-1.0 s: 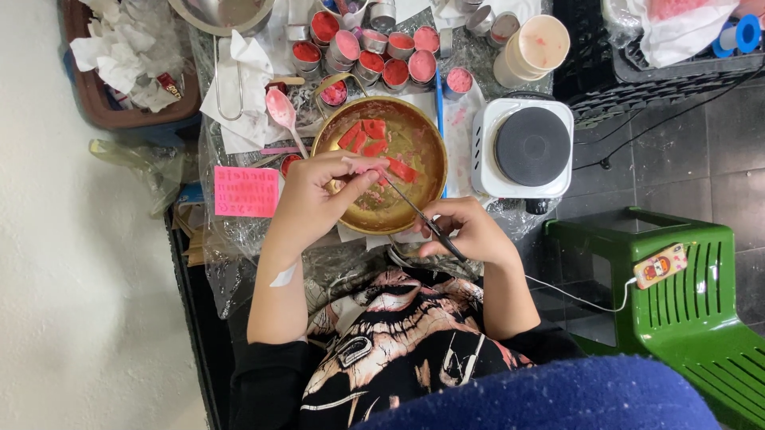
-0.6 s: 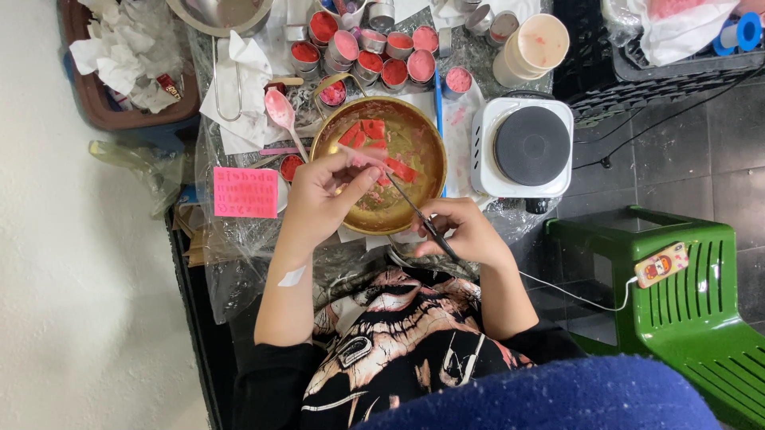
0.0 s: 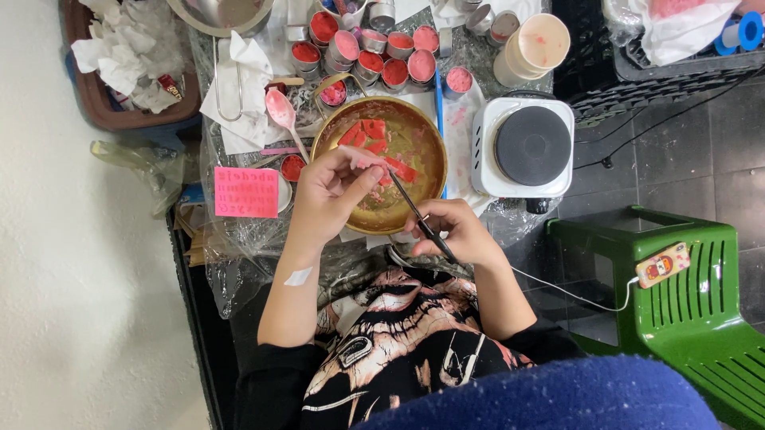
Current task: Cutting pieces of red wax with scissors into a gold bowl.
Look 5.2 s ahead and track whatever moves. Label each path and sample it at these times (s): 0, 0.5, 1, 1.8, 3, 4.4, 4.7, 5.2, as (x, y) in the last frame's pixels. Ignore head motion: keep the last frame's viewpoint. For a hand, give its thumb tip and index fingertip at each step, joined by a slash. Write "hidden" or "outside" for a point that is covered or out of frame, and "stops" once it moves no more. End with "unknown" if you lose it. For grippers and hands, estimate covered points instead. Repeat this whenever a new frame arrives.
thin pink wax piece: (368, 161) (369, 161) (377, 151) (393, 157) (399, 167) (382, 172) stops
left hand: (376, 174)/(371, 168) (378, 174)/(373, 167) (379, 182)/(375, 157) (384, 176)/(385, 158) (377, 178)/(380, 168) (359, 172)/(364, 158) (294, 146)/(290, 141) (288, 167)/(291, 162)
right hand: (414, 254)/(412, 230) (414, 251)/(415, 228) (418, 252)/(420, 228) (425, 254)/(423, 229) (436, 262)/(430, 233) (432, 258)/(429, 232) (426, 256)/(424, 230) (420, 246)/(423, 224)

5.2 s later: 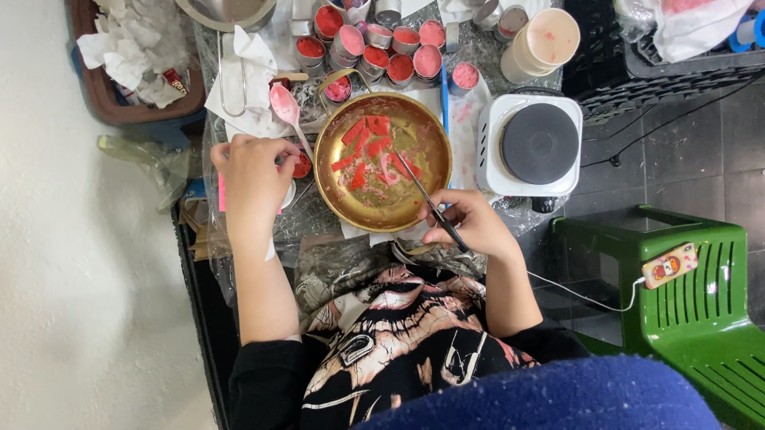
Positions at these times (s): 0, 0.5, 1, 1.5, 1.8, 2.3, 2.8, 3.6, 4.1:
black-handled scissors: (432, 205) (433, 204) (432, 206) (432, 205) (433, 199) (432, 181) (433, 155) stops
left hand: (292, 160)/(295, 155) (308, 114)/(299, 98) (337, 83)/(337, 78) (351, 84)/(350, 71) (384, 162)/(371, 142) (382, 151)/(384, 149) (381, 165)/(383, 161) (394, 162)/(386, 159) (345, 149)/(344, 142)
right hand: (424, 241)/(427, 219) (426, 239)/(427, 217) (423, 237)/(426, 217) (423, 239)/(426, 217) (425, 232)/(426, 212) (417, 208)/(420, 197) (409, 170)/(419, 164) (399, 171)/(417, 165) (403, 171)/(420, 169)

